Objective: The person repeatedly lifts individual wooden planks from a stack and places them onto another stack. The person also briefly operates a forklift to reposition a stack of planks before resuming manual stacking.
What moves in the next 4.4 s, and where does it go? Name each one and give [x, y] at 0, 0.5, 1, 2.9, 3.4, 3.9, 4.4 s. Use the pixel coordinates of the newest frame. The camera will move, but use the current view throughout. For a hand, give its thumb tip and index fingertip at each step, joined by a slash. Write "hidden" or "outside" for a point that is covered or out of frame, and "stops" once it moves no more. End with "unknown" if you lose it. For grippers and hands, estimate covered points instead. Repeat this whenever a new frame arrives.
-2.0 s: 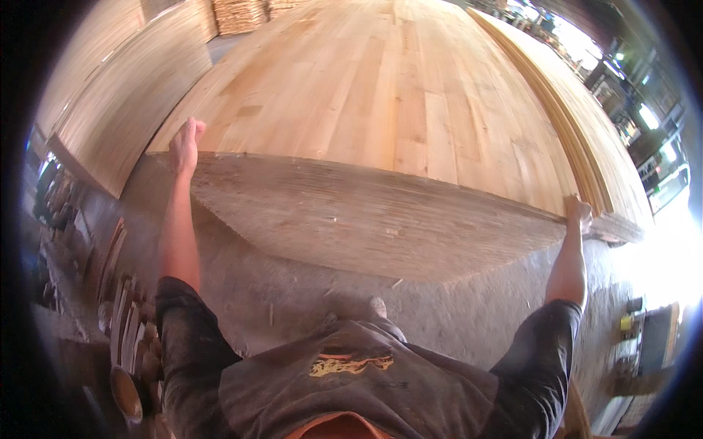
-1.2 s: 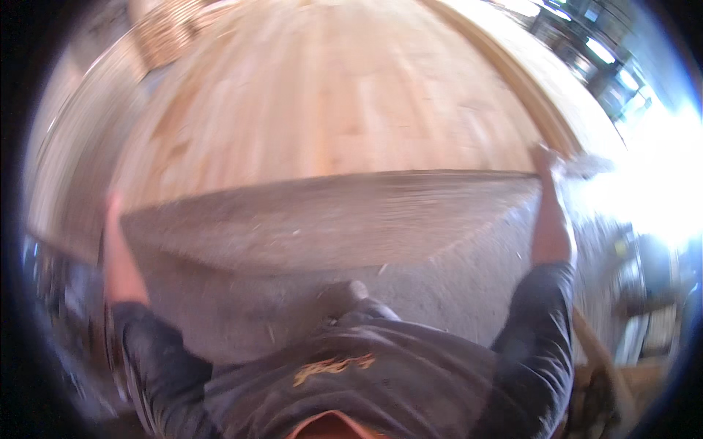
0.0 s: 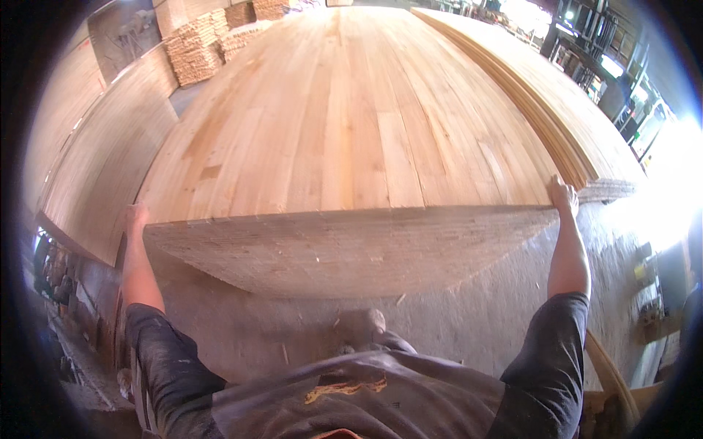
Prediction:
large glued wooden panel: [346, 104] [371, 94] [371, 94] [371, 94] [371, 94] hidden hidden
wooden panel with dark stains: [544, 88] [544, 88] [544, 88] [498, 99] [372, 120] [370, 120] [361, 104]
left hand: [139, 203]/[135, 210] [154, 173]/[144, 173] [561, 131]/[551, 130] [445, 158]/[438, 164] [165, 230]/[163, 238] [140, 224]/[136, 226] [134, 190]/[132, 198]
right hand: [551, 177]/[557, 185] [556, 183]/[562, 193] [562, 191]/[560, 185] [622, 192]/[611, 191] [559, 271]/[550, 266] [574, 245]/[563, 253] [519, 179]/[514, 200]

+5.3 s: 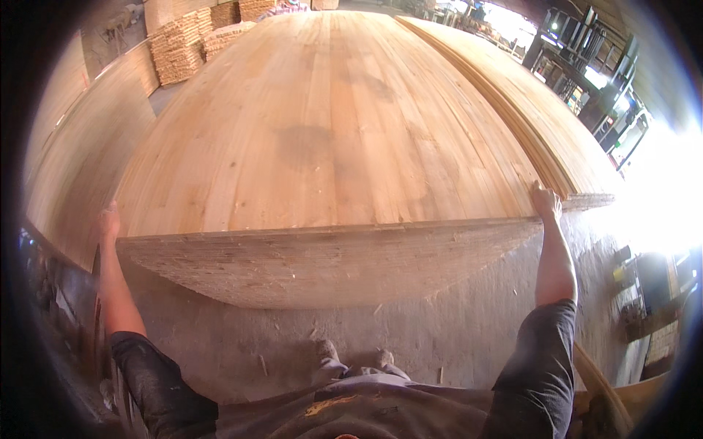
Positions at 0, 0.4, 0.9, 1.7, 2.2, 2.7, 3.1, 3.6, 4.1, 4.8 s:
wooden panel with dark stains: [324, 110] [326, 110] [323, 120] [381, 107] [381, 107] [381, 107] [381, 107] [381, 107] hidden hidden
large glued wooden panel: [527, 99] [527, 99] [527, 99] [527, 99] [527, 99] [593, 132] [597, 127] [497, 97] [388, 109] [362, 105]
left hand: [113, 202]/[108, 214] [113, 199]/[109, 208] [110, 198]/[107, 206] [171, 120]/[165, 114] [567, 161]/[555, 165] [568, 167]/[561, 173] [566, 160]/[557, 166] [448, 160]/[394, 168] [105, 229]/[110, 240] [94, 233]/[91, 234]
right hand: [536, 180]/[544, 194] [536, 183]/[544, 198] [533, 185]/[542, 197] [543, 193]/[542, 207] [583, 189]/[577, 192] [581, 183]/[579, 186] [580, 182]/[576, 186] [613, 218]/[598, 220] [580, 287]/[572, 278] [574, 226]/[586, 227]

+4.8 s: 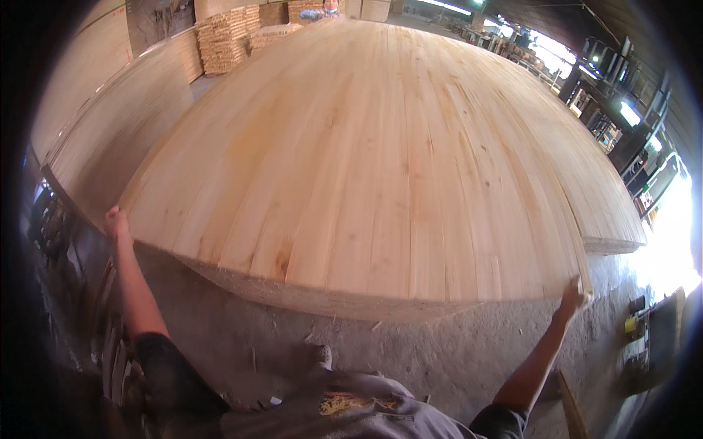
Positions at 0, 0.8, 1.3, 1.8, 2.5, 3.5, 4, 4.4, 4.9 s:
large glued wooden panel: [351, 143] [345, 133] [347, 139] [341, 135] [332, 146] [432, 125] stops
large glued wooden panel: [582, 170] [582, 170] [582, 170] [582, 170] [582, 170] [582, 170] [603, 196] stops
left hand: [122, 210]/[119, 210] [141, 170]/[135, 178] [131, 170]/[125, 180] [134, 173]/[128, 184] [137, 175]/[132, 183] [457, 111]/[448, 109] [576, 210]/[561, 209] [575, 195]/[566, 196] [574, 210]/[564, 210]
right hand: [568, 278]/[581, 279] [546, 216]/[554, 212] [545, 223]/[555, 231] [544, 222]/[554, 238] [546, 224]/[551, 232] [580, 250]/[586, 246] [576, 246]/[589, 241] [571, 248]/[589, 234] [578, 250]/[590, 239]

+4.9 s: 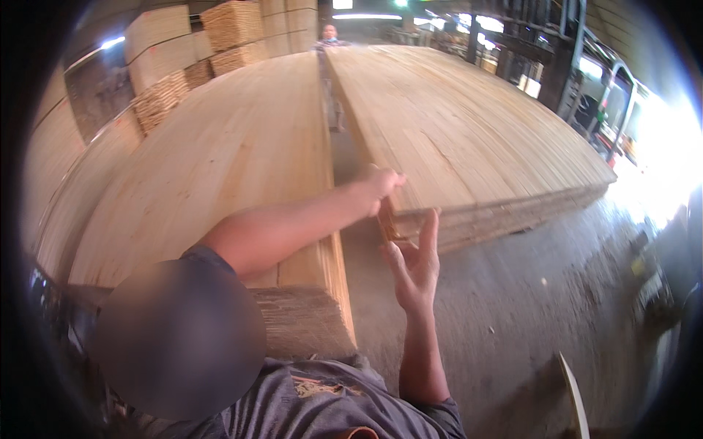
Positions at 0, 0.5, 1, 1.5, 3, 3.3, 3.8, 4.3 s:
large glued wooden panel: [450, 115] [418, 104] [233, 164] [100, 246] [118, 232] [120, 233] [130, 233] [127, 222]
left hand: [406, 175]/[400, 180] [397, 168]/[382, 174] [168, 246]/[175, 247] [80, 276]/[81, 276] [70, 268]/[69, 264] [72, 274]/[70, 267] stops
right hand: [388, 244]/[439, 212] [428, 252]/[446, 234] [566, 248]/[545, 244] [347, 395]/[351, 374] [376, 232]/[383, 209] [362, 226]/[376, 216] [339, 234]/[359, 228] [357, 236]/[376, 233]

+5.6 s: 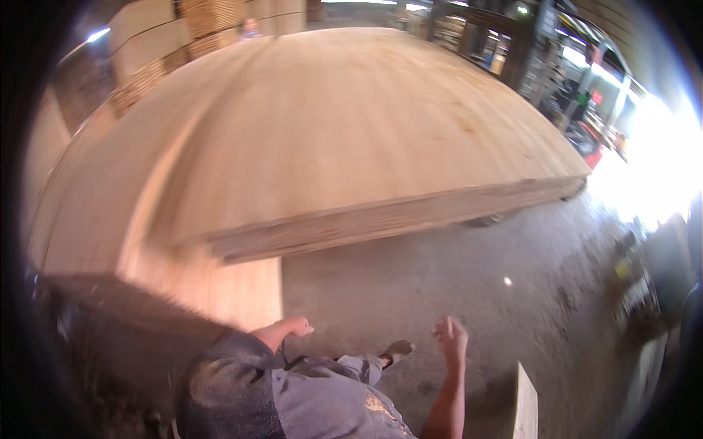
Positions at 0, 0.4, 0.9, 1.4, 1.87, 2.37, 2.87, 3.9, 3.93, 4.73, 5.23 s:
left hand: [314, 331]/[304, 334] [510, 290]/[505, 289] [559, 227]/[553, 229] [578, 169]/[575, 168] [567, 112]/[565, 110] [542, 76]/[541, 70] [540, 77]/[538, 74] [562, 131]/[560, 130] [563, 144]/[561, 143] [565, 275]/[557, 280] [496, 429]/[494, 428]
right hand: [446, 320]/[440, 325] [502, 389]/[496, 397] [587, 251]/[587, 255] [580, 161]/[579, 163] [563, 108]/[562, 109] [553, 106]/[553, 106] [554, 106]/[553, 106] [555, 108]/[554, 109] [555, 110]/[555, 110] [534, 241]/[531, 242] [469, 318]/[458, 317]

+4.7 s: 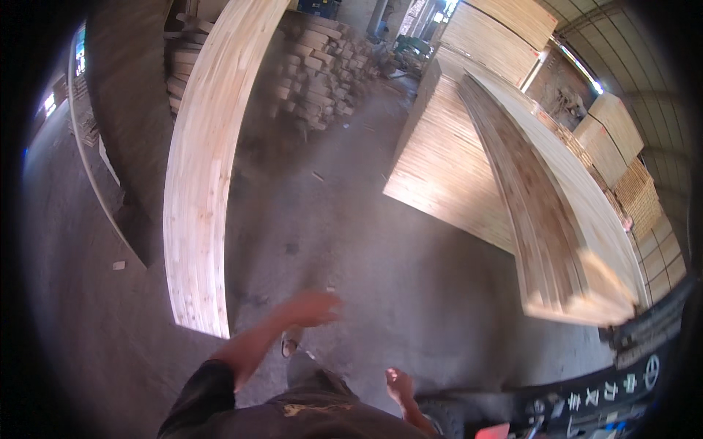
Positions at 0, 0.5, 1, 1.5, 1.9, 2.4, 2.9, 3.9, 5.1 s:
large glued wooden panel: [571, 181] [571, 181] [571, 181] [492, 72] [477, 66] [464, 60] [451, 56] [459, 64] [463, 74]
left hand: [335, 321]/[340, 304] [271, 169]/[268, 175] [457, 62]/[455, 67] [478, 80]/[482, 84] [468, 71]/[473, 75] [446, 58]/[447, 60] [437, 60]/[436, 61] [438, 57]/[439, 60] [448, 66]/[444, 67]
right hand: [389, 373]/[388, 375] [392, 165]/[394, 167] [431, 125]/[430, 129] [456, 75]/[459, 81] [444, 77]/[447, 84] [455, 66]/[462, 74] [430, 56]/[436, 61] [446, 84]/[445, 87] [460, 93]/[465, 97]

